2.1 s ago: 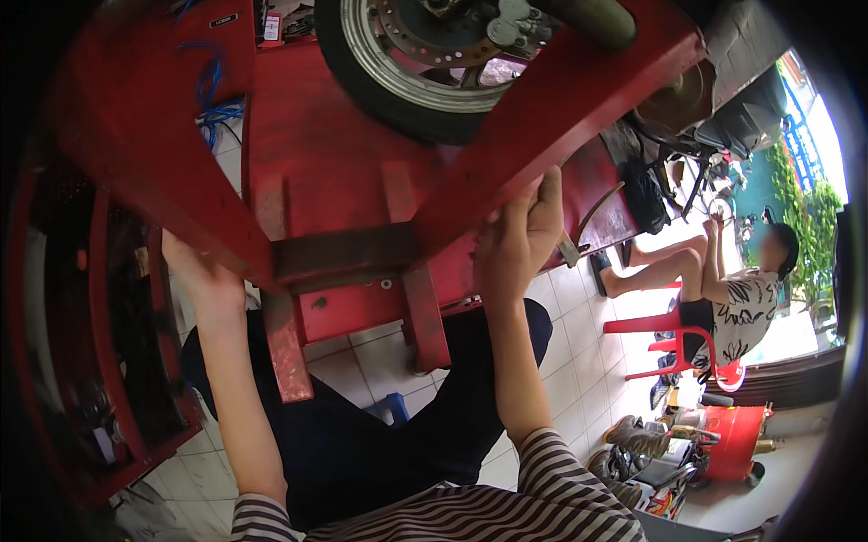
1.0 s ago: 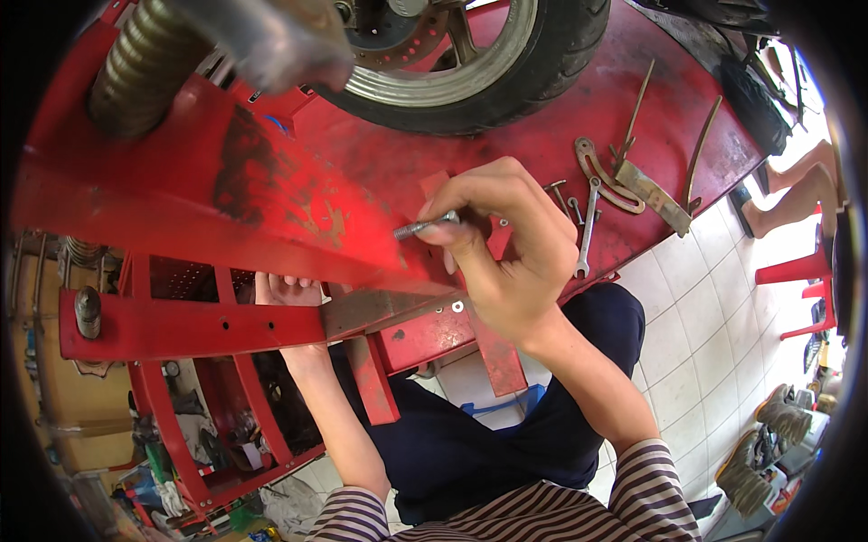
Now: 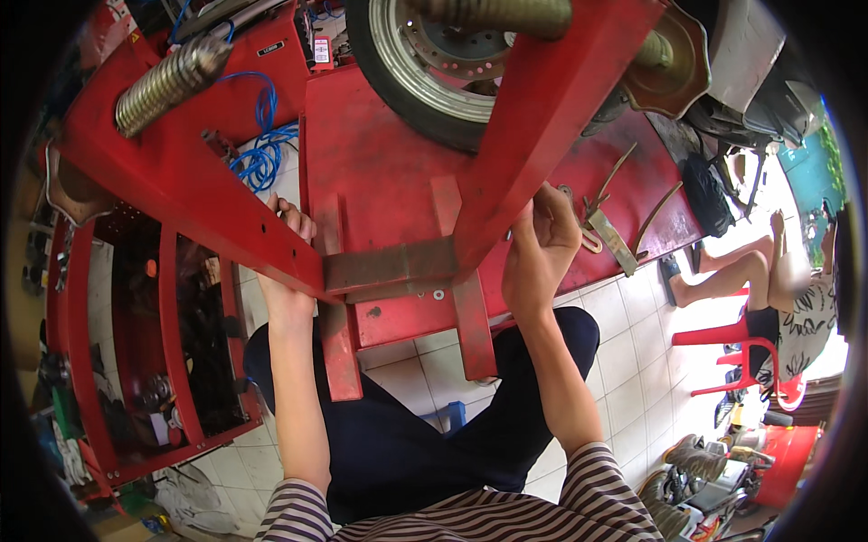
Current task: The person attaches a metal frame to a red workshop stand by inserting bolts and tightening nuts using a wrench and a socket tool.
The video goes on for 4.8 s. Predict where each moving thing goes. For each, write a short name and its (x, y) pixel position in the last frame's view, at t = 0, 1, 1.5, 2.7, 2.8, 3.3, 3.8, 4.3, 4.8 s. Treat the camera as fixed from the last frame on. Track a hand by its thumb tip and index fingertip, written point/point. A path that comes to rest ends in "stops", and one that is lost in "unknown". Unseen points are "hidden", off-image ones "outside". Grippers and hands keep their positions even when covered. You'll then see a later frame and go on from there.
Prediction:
silver bolt: (506, 192) (480, 194) (470, 191) stops
U-shaped metal frame: (617, 228) (617, 228) (617, 228) (635, 207) (637, 207) (652, 283) (605, 413) (497, 432) (451, 417)
left hand: (266, 205)/(279, 211) (266, 212)/(281, 203) (243, 225)/(256, 213) (247, 224)/(260, 210) (246, 224)/(258, 210) (243, 208)/(258, 196) (218, 218)/(234, 224) stops
right hand: (520, 196)/(515, 177) (563, 210)/(521, 206) (599, 195)/(614, 183) (611, 228)/(622, 222) (612, 229)/(623, 222) (613, 323)/(628, 311) (560, 486)/(564, 480) (505, 520)/(489, 510) (483, 519)/(457, 506)

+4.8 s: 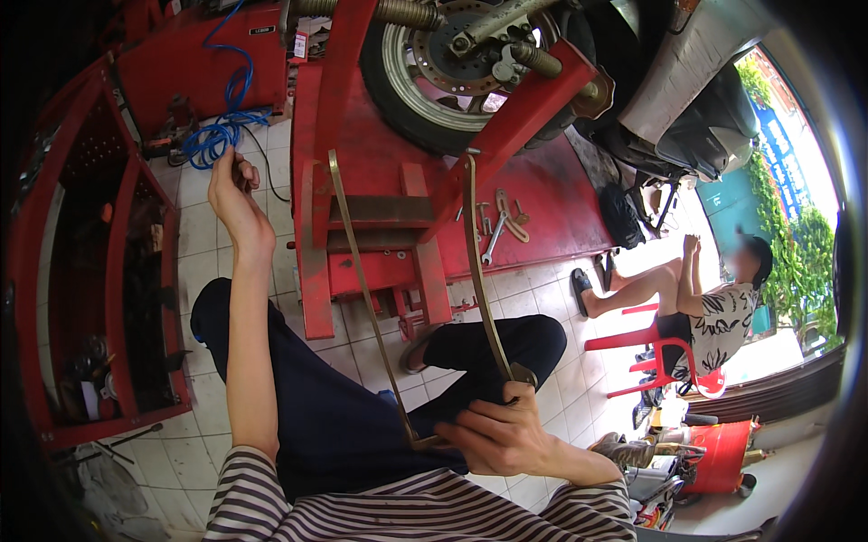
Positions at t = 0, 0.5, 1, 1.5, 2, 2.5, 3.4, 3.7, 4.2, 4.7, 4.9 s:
U-shaped metal frame: (434, 332) (431, 303) (410, 313) (440, 299) (435, 299) (430, 293) (416, 300) (421, 297) (427, 297) stops
left hand: (227, 150)/(239, 159) (228, 151)/(240, 159) (194, 165)/(215, 169) (422, 227)/(413, 210) (509, 203)/(517, 149) (484, 207)/(491, 130) (487, 202)/(492, 129) (486, 202)/(489, 128) (490, 204)/(491, 129) (490, 203)/(491, 127) (481, 209)/(491, 132)
right hand: (465, 443)/(443, 424) (456, 432)/(440, 415) (455, 445)/(433, 426) (482, 451)/(458, 433) (486, 450)/(466, 432) (482, 446)/(463, 431) (472, 454)/(452, 450) (468, 447)/(447, 442) (478, 453)/(456, 445) (477, 457)/(452, 440) (480, 461)/(457, 436)

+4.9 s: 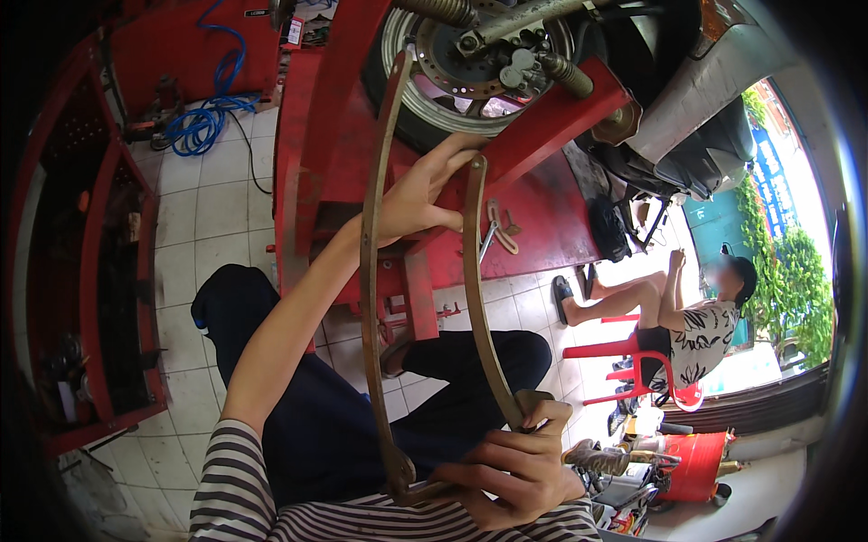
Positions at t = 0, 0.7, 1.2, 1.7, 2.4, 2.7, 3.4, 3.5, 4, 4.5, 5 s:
silver bolt: (479, 165) (474, 164) (466, 161) (467, 159) (461, 159) (462, 159) (462, 162) (458, 161) (474, 168) stops
U-shaped metal frame: (425, 322) (406, 332) (406, 306) (399, 302) (395, 293) (400, 288) (414, 282) (409, 281) (394, 290) (388, 293) (387, 293)
metal washer: hidden hidden (476, 246) (476, 246) (476, 246) (476, 246) (475, 247) (472, 245) (500, 237) (502, 157) (489, 152)
left hand: (480, 226)/(496, 142) (481, 185)/(497, 146) (470, 176)/(481, 152) (476, 170)/(484, 157) (470, 172)/(479, 160) (473, 172)/(479, 157) (473, 175)/(479, 160) (470, 174)/(475, 160) (479, 178)/(490, 153) (464, 188)/(483, 151) (468, 191)/(485, 150)
right hand: (470, 489)/(448, 466) (413, 465)/(402, 437) (401, 443)/(395, 415) (399, 418)/(391, 400) (479, 287)/(487, 270) (476, 241)/(480, 231) (470, 253)/(476, 243) (469, 251)/(477, 241) (494, 246)/(503, 240) (483, 187)/(504, 172) (476, 177)/(498, 166)

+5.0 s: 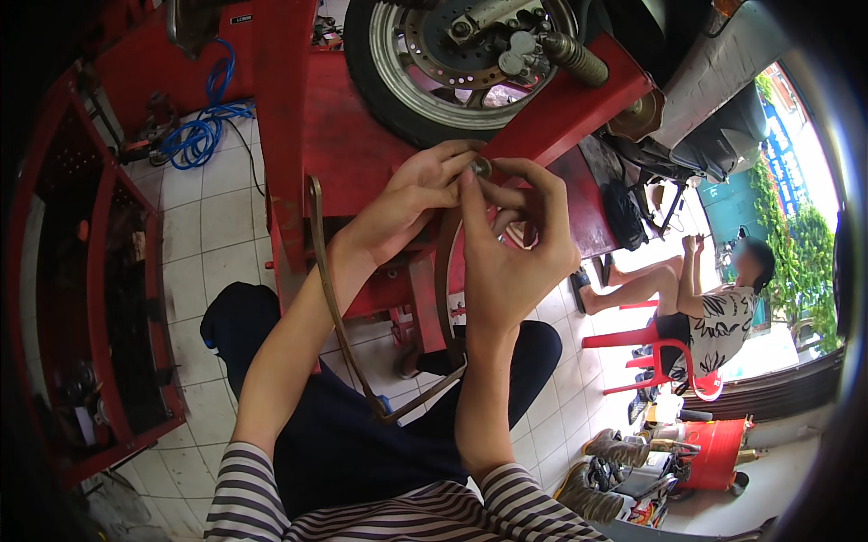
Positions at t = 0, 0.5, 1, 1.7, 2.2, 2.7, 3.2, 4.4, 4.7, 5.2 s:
silver bolt: (479, 168) (476, 168) (478, 168) (471, 169) (472, 169) (471, 169) (471, 171) (462, 169) stops
U-shaped metal frame: (389, 312) (389, 310) (388, 307) (388, 306) (386, 307) (396, 325) (396, 324) (400, 333) (406, 331) (398, 325)
left hand: (471, 197)/(488, 148) (470, 195)/(486, 147) (459, 162)/(486, 147) (470, 154)/(487, 145) (473, 156)/(489, 143) (473, 162)/(493, 143) (471, 159)/(496, 158) (462, 150)/(490, 152) (470, 155)/(491, 155) (478, 174)/(488, 148)
right hand: (478, 182)/(502, 169) (479, 182)/(498, 175) (474, 177)/(499, 172) (495, 207)/(525, 202) (462, 273)/(423, 291) (471, 310)/(457, 326) (492, 301)/(427, 312) (451, 324)/(429, 320) (454, 315)/(428, 327) (452, 309)/(426, 323)

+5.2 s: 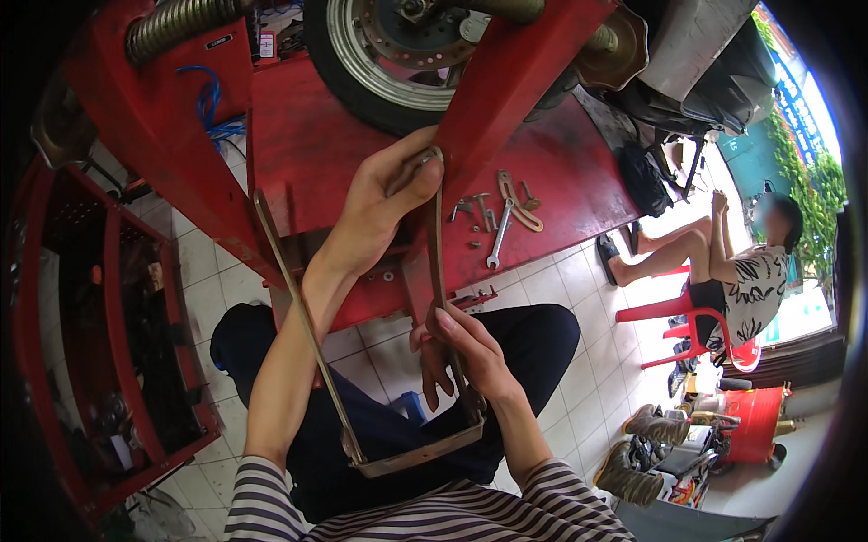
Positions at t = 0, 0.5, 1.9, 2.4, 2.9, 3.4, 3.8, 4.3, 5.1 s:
silver bolt: (427, 157) hidden (403, 168) (413, 162) (420, 161) (420, 162) (432, 156) stops
U-shaped metal frame: (380, 339) (387, 341) (379, 357) (386, 350) (387, 341) (386, 338) (379, 345) (376, 344) (387, 338)
left hand: (439, 164)/(458, 131) (448, 161)/(464, 127) (296, 342)/(303, 315) (411, 188)/(402, 164) (411, 163)/(407, 153) (407, 168)/(401, 155) (422, 161)/(410, 151) (429, 227)/(418, 231) (423, 225)/(433, 242)
right hand: (443, 313)/(419, 329) (455, 311)/(434, 334) (441, 305)/(447, 348) (443, 302)/(442, 342) (439, 298)/(442, 341) (434, 295)/(441, 339) (432, 300)/(442, 342) (429, 303)/(438, 343) (437, 309)/(438, 340)

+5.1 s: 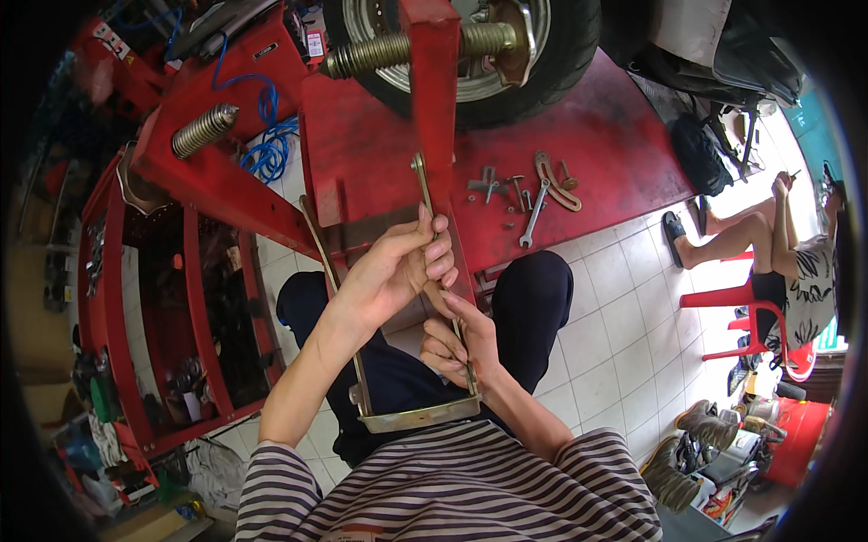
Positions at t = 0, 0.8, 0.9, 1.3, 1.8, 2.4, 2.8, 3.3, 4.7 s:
small hex nut: (510, 209) hidden hidden hidden hidden hidden hidden hidden (517, 182)
left hand: (426, 217)/(436, 230) (424, 224)/(435, 224) (424, 224)/(435, 226) (430, 222)/(441, 227) (439, 224)/(450, 228) (448, 217)/(461, 220) (448, 220)/(458, 219) (439, 210)/(453, 223) (435, 211)/(450, 223)
right hand: (449, 286)/(448, 313) (516, 210)/(520, 197) (512, 210)/(517, 196) (520, 210)/(525, 201) (436, 208)/(415, 185) (437, 157)/(416, 150) (438, 166)/(420, 154) (499, 234)/(484, 212) (498, 188)/(500, 182)

